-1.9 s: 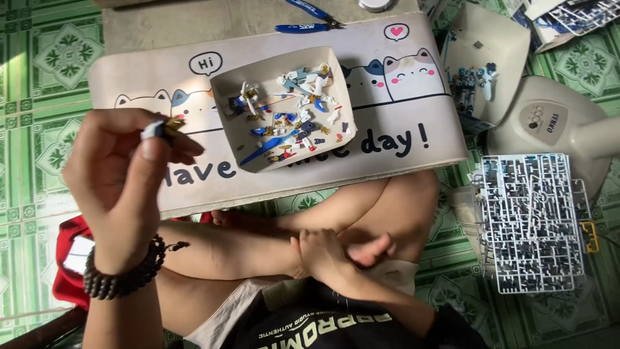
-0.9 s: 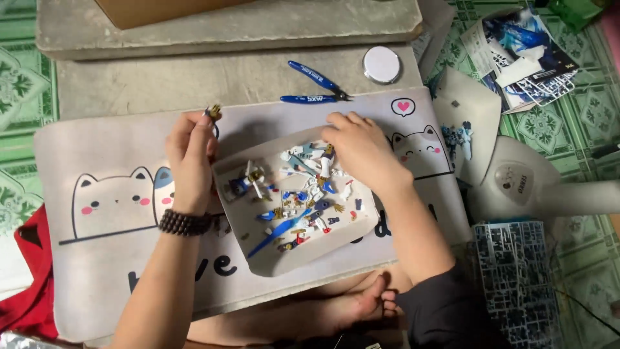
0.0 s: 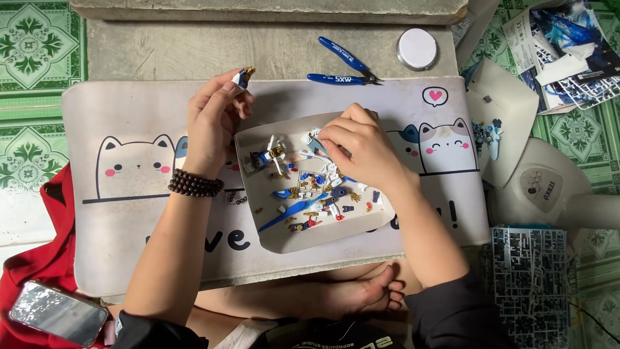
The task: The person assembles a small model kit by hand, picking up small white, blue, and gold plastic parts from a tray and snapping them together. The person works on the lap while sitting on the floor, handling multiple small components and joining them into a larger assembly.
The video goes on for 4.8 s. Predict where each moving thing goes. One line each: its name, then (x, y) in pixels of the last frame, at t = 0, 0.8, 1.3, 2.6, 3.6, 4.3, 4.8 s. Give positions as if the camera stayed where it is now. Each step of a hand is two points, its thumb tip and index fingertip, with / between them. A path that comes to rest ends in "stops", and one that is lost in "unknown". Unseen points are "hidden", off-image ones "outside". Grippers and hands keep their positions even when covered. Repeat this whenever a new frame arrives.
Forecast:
white, navy and gold model limb: (242, 79) (245, 81) (244, 83) (244, 85) (247, 88) (253, 88) (253, 89)
left hand: (230, 82)/(244, 70) (242, 90)/(242, 77) (241, 90)/(247, 80) (239, 89)/(245, 84) (242, 96)/(251, 85) stops
right hand: (325, 139)/(320, 144) (336, 131)/(331, 128) (338, 130)/(330, 128) (342, 128)/(337, 127) (350, 137)/(344, 133) (334, 171)/(330, 169) (347, 156)/(343, 139)

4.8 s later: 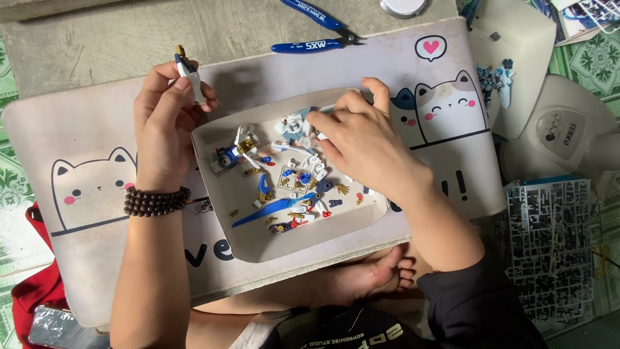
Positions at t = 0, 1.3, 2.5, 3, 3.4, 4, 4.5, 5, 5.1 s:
white, navy and gold model limb: (189, 74) (205, 95) hidden hidden hidden (280, 117) (270, 119) (277, 130) (276, 133)
white model part with gold joint: hidden hidden hidden (308, 119) (313, 99) (314, 119) (299, 128) (304, 135) (302, 137)
left hand: (184, 85)/(192, 69) (213, 112)/(201, 82) (306, 217)/(303, 211) (298, 207)/(299, 194) (304, 145)/(289, 140) (272, 118)/(284, 122) (258, 119)/(269, 119) (274, 133)/(276, 133) (275, 136)/(279, 137)
right hand: (321, 136)/(313, 117) (328, 167)/(319, 168) (314, 156)/(313, 160) (320, 119)/(319, 115) (326, 93)/(319, 93) (329, 107)/(321, 107) (310, 129)/(304, 127) (305, 134)/(302, 130) (306, 135)/(304, 133)

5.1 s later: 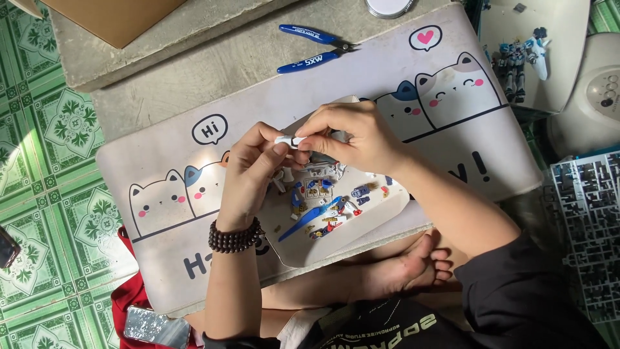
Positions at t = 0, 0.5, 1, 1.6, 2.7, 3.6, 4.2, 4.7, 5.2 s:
white, navy and gold model limb: (284, 142) (296, 146) (294, 144) (292, 141) (297, 135) (297, 137) (309, 109) (308, 112) (312, 100)
white model part with gold joint: (298, 142) (301, 143) hidden hidden hidden hidden (332, 142) stops
left hand: (282, 144)/(288, 145) (287, 147)/(305, 164) (284, 144)/(304, 165) (261, 132)/(299, 160) (291, 143)/(293, 139) (300, 149)/(291, 132) (288, 142)/(283, 133) (272, 144)/(283, 142) (275, 147)/(286, 145)
right hand: (302, 140)/(299, 138) (304, 138)/(307, 140) (297, 140)/(301, 143) (299, 123)/(304, 142) (312, 114)/(291, 121) (315, 127)/(302, 115) (315, 109)/(312, 98) (308, 118)/(303, 108) (313, 105)/(305, 96)

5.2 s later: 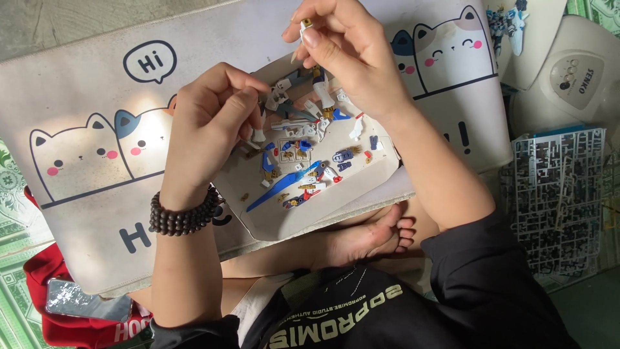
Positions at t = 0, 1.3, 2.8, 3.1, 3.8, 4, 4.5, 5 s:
white, navy and gold model limb: (305, 31) (312, 19) (317, 19) (317, 18) (311, 25) (307, 28) (308, 29) (305, 36)
left hand: (250, 93)/(265, 91) (262, 171)/(262, 154) (335, 174)/(348, 133) (299, 175)/(293, 138) (232, 218)/(238, 204) (229, 180)/(228, 168) (215, 153)/(219, 119) (235, 140)/(225, 101)
right hand: (305, 38)/(296, 23) (321, 15)/(299, 1) (328, 2)/outside outside (319, 7)/(291, 1) (314, 10)/(289, 5) (314, 12)/(292, 10) (310, 19)/(289, 17)

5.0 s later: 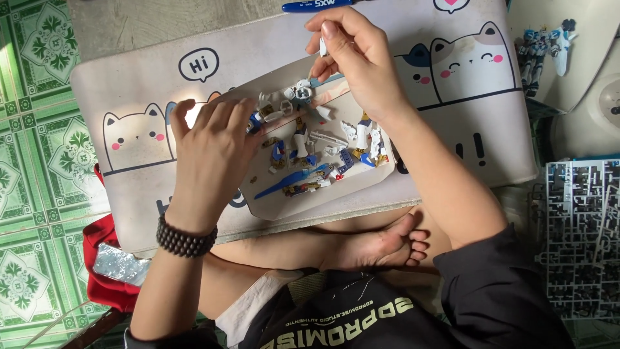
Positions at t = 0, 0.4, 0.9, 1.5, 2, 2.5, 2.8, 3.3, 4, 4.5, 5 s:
white, navy and gold model limb: (323, 46) (322, 47) (322, 47) (320, 40) (308, 53) (321, 33) (329, 20) (328, 22) hidden hidden hidden
small white armor piece: hidden hidden hidden hidden hidden hidden hidden hidden (277, 79) (284, 87) (297, 58)
left hand: (259, 134)/(253, 99) (268, 159)/(269, 138) (308, 179)/(306, 176) (282, 106)/(280, 93) (284, 114)/(283, 71) (309, 160)/(321, 147) (308, 159)/(320, 132) (307, 161)/(315, 142) (262, 75)/(272, 75) (272, 90)/(282, 87) (323, 143)/(337, 115)
right hand: (326, 31)/(310, 30) (325, 33)/(309, 30) (326, 31)/(308, 32) (310, 55)/(307, 44) (302, 70)/(291, 51) (318, 41)/(310, 41) (323, 37)/(323, 11) (319, 37)/(316, 24) (311, 52)/(298, 42) (288, 82)/(293, 86) (308, 54)/(303, 53)

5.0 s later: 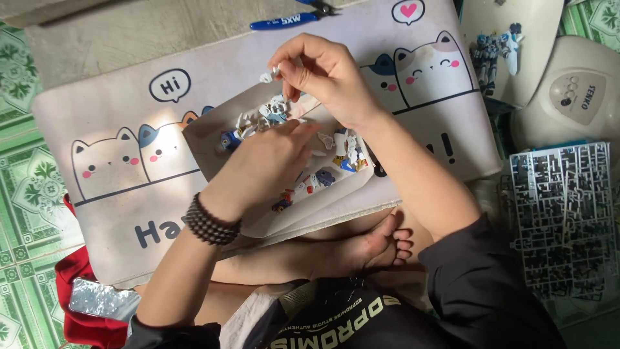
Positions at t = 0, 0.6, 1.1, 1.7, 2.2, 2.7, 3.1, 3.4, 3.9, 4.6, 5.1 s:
white, navy and gold model limb: hidden hidden (268, 71) (273, 72) (276, 72) (279, 68) (288, 83) (294, 82) (292, 80) (317, 53) (333, 42)
small white armor piece: (269, 76) (286, 61) (254, 110) (257, 109) (260, 110) (262, 103) (261, 98) (265, 95) (267, 93) (282, 65) (294, 49)
small white connector piece: hidden (276, 129) (229, 97) (223, 100) (242, 114) (253, 108) (257, 109) (261, 105) (264, 105) (271, 71) (281, 51)
left hand: (302, 155)/(313, 127) (274, 130)/(276, 118) (228, 95)/(240, 83) (231, 94)/(231, 85) (243, 112)/(242, 104) (247, 113)/(248, 99) (252, 113)/(251, 101) (256, 112)/(253, 100) (253, 109)/(256, 99) (242, 96)/(242, 85) (292, 136)/(293, 118)
right hand: (280, 72)/(275, 71) (299, 64)/(291, 55) (265, 98)/(256, 97) (268, 97)/(260, 97) (271, 101)/(265, 97) (272, 100)/(268, 94) (271, 98)/(272, 90) (275, 94)/(276, 85) (275, 94)/(266, 78) (291, 70)/(294, 43) (302, 56)/(309, 31)

